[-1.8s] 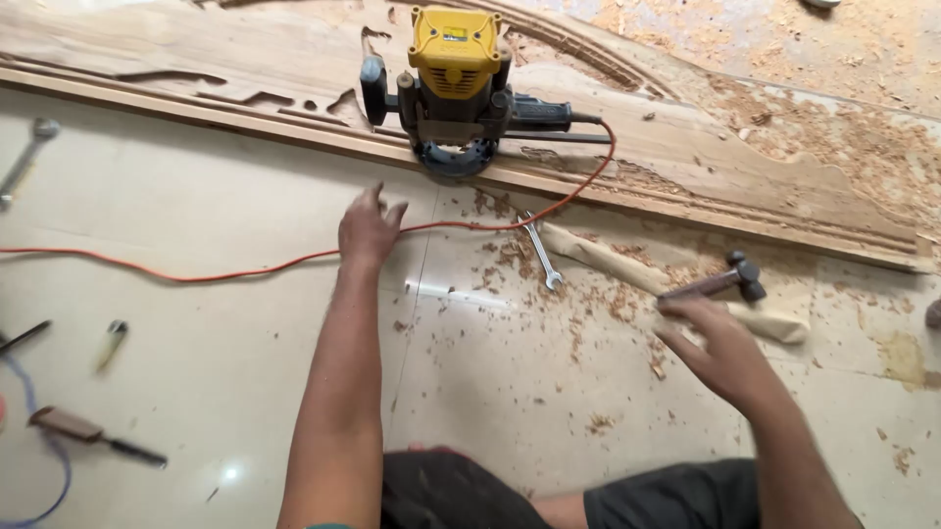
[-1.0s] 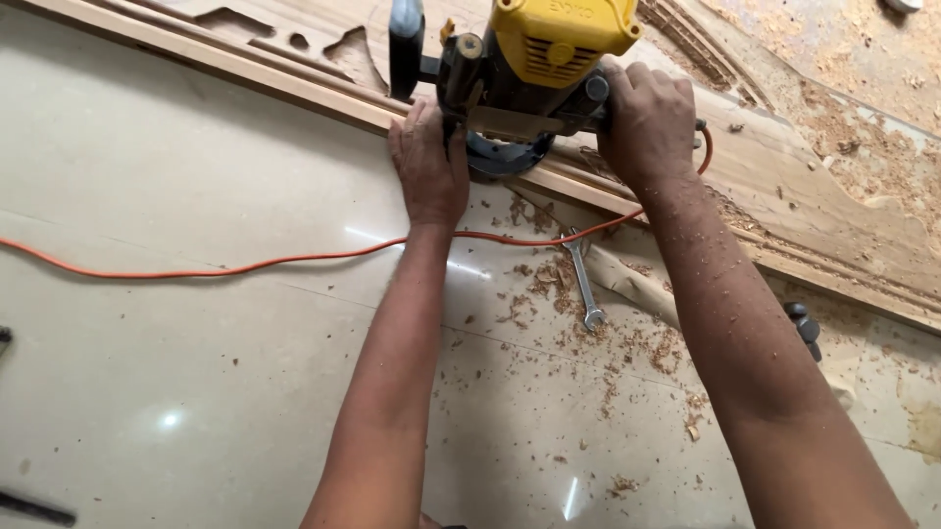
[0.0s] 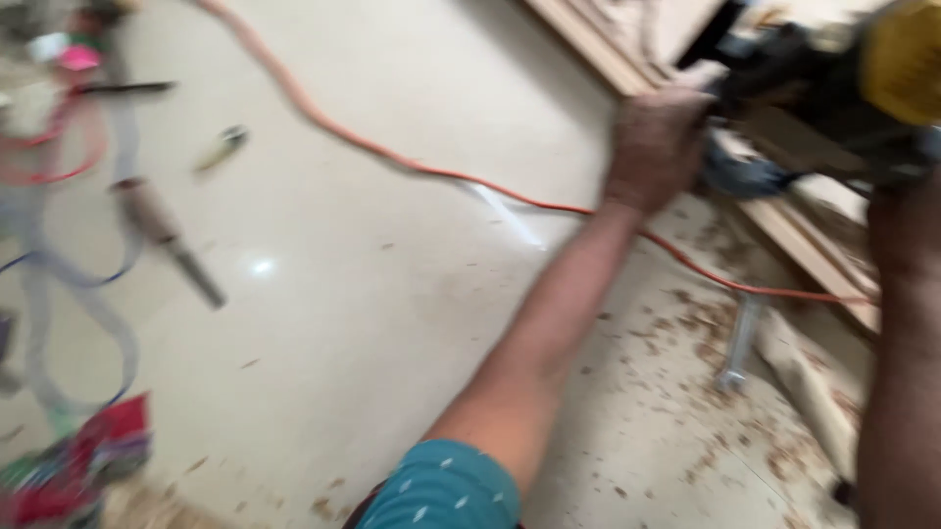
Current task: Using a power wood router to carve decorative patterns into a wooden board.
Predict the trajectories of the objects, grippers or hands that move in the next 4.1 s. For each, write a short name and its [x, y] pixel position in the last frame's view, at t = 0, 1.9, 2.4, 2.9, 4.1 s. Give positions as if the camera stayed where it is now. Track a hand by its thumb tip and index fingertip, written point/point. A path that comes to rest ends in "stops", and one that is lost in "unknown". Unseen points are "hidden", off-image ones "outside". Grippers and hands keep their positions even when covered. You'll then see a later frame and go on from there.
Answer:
yellow and black power router: [831, 100] hidden hidden [803, 111] [893, 82]

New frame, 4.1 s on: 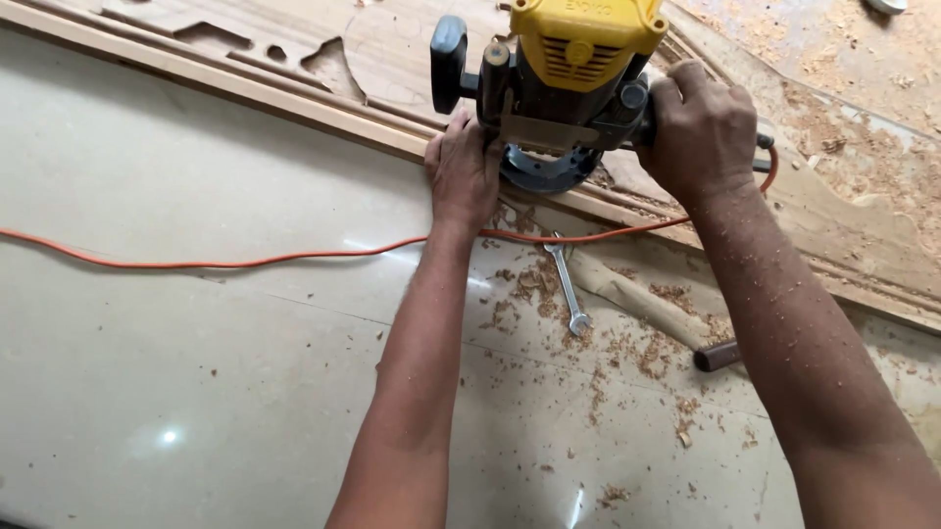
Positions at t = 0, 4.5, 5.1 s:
yellow and black power router: [562, 91] hidden [602, 57]
left hand: [497, 145]/[491, 122] [441, 309]/[396, 259] [397, 406]/[390, 372]

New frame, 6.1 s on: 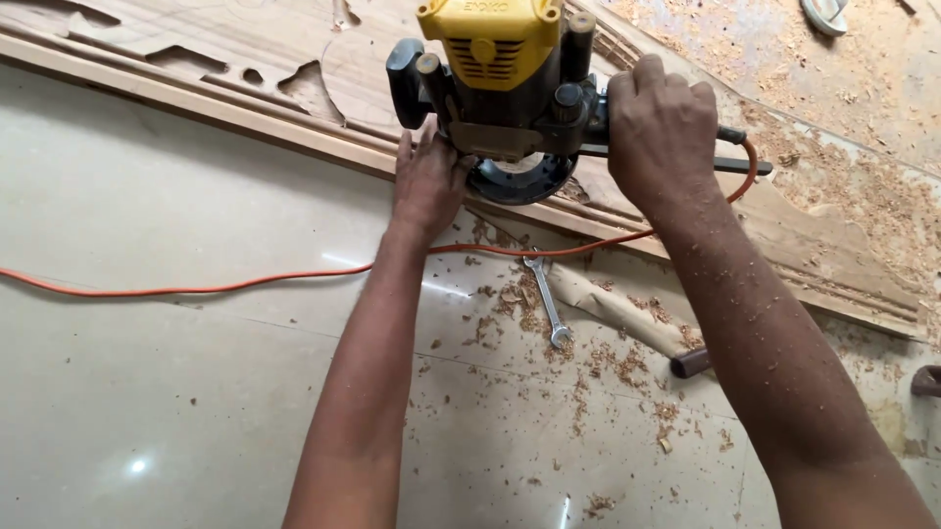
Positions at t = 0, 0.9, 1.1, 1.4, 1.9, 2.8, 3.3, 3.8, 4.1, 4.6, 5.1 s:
yellow and black power router: [503, 94] [516, 94] [466, 82] [455, 119] [541, 23] [526, 80] [545, 83] [557, 79] [560, 82] [568, 79] [572, 85]
left hand: [470, 150]/[465, 118] [471, 165]/[465, 132] [439, 141]/[436, 111] [450, 151]/[456, 137] [455, 115]/[451, 86] [466, 132]/[470, 116] [467, 128]/[472, 115] [467, 128]/[470, 110] [469, 126]/[471, 105] [472, 126]/[475, 110] [478, 129]/[479, 111]

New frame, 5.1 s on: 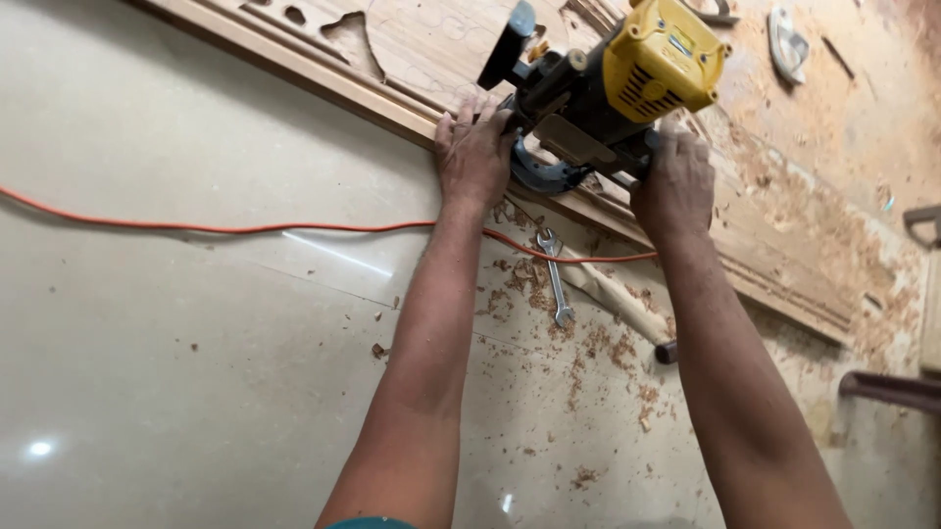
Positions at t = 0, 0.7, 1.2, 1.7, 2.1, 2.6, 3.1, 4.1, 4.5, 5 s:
yellow and black power router: [606, 103] [571, 106] [579, 106] [590, 113] [587, 115] [586, 114] [586, 113] [585, 114] [582, 110] [591, 111]
left hand: [512, 129]/[511, 113] [493, 138]/[488, 116] [494, 139]/[491, 122] [502, 150]/[498, 132] stops
right hand: [646, 175]/[662, 139] [564, 174]/[576, 177] [564, 179]/[571, 173] [566, 187]/[573, 183] [566, 189]/[571, 181] [566, 186]/[568, 177] stops

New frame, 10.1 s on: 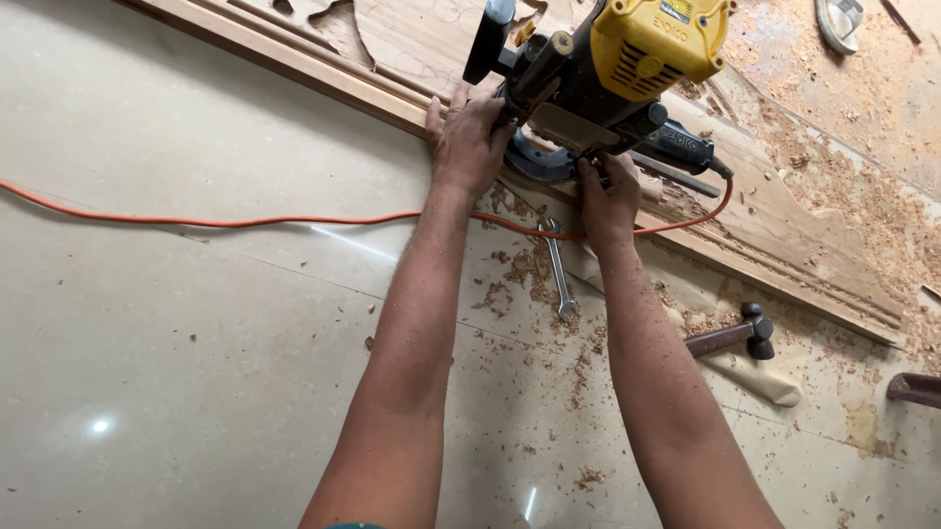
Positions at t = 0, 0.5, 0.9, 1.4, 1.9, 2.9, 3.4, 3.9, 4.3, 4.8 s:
yellow and black power router: [600, 85] [593, 87] [602, 89] [590, 97] [574, 108] [560, 92] [557, 91] [575, 87] [589, 101] [596, 98]
left hand: [511, 126]/[510, 105] [512, 128]/[509, 105] [509, 133]/[504, 109] [514, 131]/[509, 108] [510, 138]/[504, 113] [490, 132]/[492, 113] [491, 124]/[491, 109] [511, 127]/[506, 103] stops
right hand: [583, 162]/[590, 154] [586, 162]/[593, 154] [584, 167]/[590, 164] [584, 170]/[584, 170] [587, 185]/[589, 182] [646, 164]/[670, 116] [629, 122]/[632, 94] [653, 120]/[656, 94] [655, 145]/[657, 109] [650, 149]/[654, 118]

